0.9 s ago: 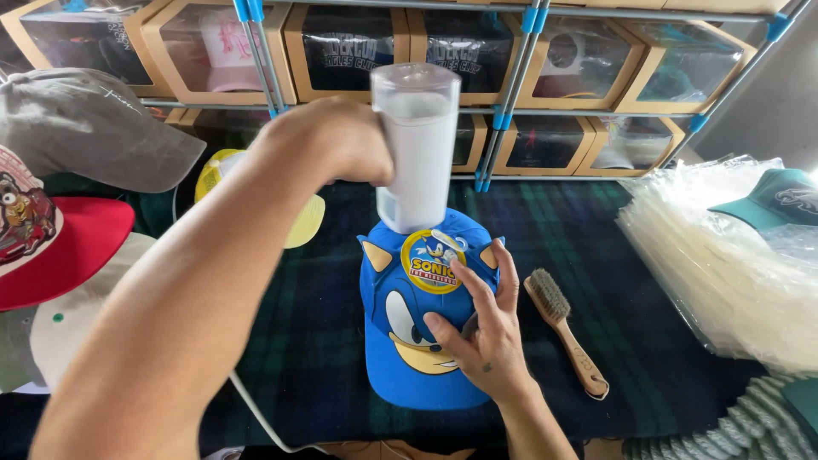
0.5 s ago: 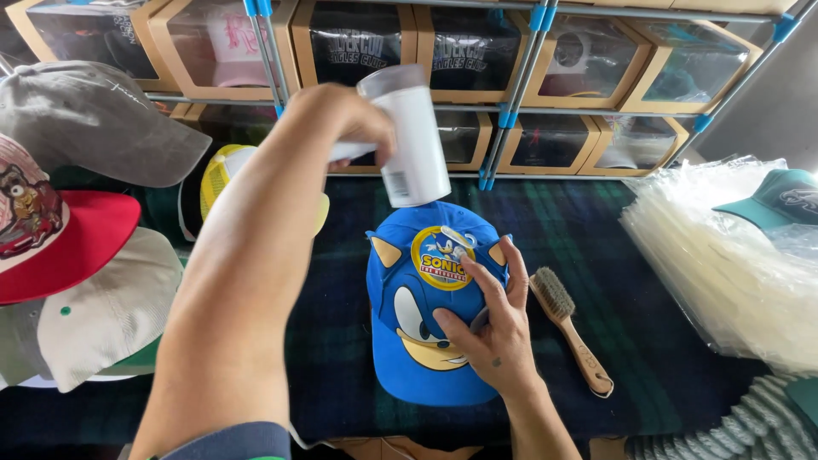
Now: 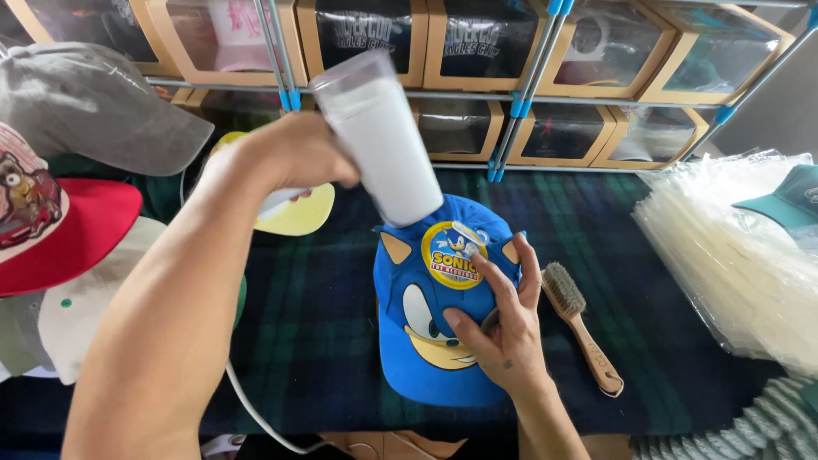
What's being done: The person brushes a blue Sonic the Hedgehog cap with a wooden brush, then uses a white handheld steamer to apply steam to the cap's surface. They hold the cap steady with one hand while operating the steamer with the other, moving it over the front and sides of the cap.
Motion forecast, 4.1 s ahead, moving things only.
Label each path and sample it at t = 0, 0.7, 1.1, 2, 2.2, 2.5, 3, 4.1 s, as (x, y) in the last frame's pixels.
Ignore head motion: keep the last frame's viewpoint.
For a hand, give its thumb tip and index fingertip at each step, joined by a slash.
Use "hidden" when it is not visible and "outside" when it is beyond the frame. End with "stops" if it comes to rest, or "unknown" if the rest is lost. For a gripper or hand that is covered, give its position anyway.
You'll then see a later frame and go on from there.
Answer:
white handheld steamer: (380, 143) (443, 122) (320, 183) (306, 314) (325, 309) (345, 201) (409, 266) (294, 271)
left hand: (350, 182)/(352, 165) (417, 151)/(402, 125) (306, 221)/(297, 229) (318, 350)/(306, 327) (337, 362)/(319, 341) (362, 283)/(325, 270) (405, 349)/(374, 335) (306, 286)/(272, 306)
right hand: (451, 315)/(473, 264) (452, 313)/(474, 263) (449, 317)/(479, 260) (461, 250)/(470, 229) (492, 155)/(506, 142) (487, 218)/(481, 209) (502, 228)/(481, 215) (597, 351)/(598, 322)

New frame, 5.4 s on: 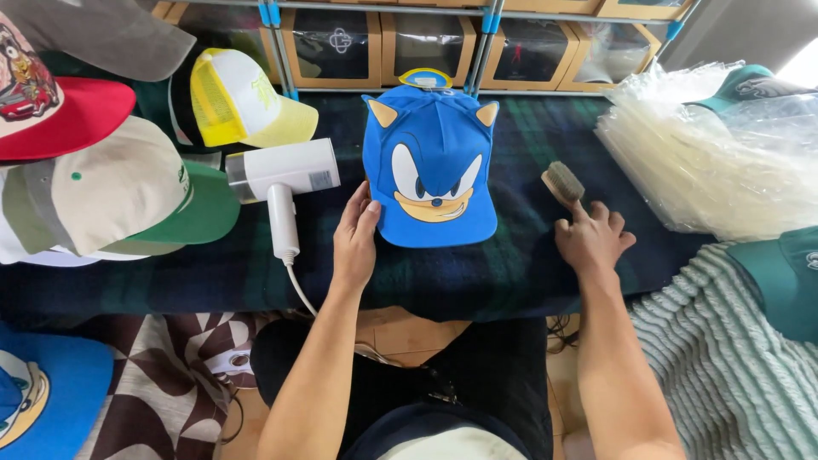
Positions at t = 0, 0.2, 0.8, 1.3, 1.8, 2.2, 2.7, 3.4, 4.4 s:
blue Sonic cap: (431, 169) (431, 169) (426, 110) (414, 90) (415, 77) (422, 76) (421, 243) (419, 232) (416, 204)
left hand: (382, 203)/(371, 182) (377, 199)/(364, 179) (381, 106)/(362, 111) (371, 95)/(357, 102) (372, 88)/(361, 85) (358, 97)/(334, 72) (358, 236)/(364, 216) (356, 190)/(362, 184) (355, 199)/(384, 178)
right hand: (562, 219)/(574, 200) (521, 181)/(523, 163) (477, 97)/(460, 102) (455, 77)/(448, 83) (452, 105)/(465, 79) (478, 97)/(482, 58) (472, 240)/(467, 204) (478, 193)/(475, 185) (476, 193)/(435, 179)

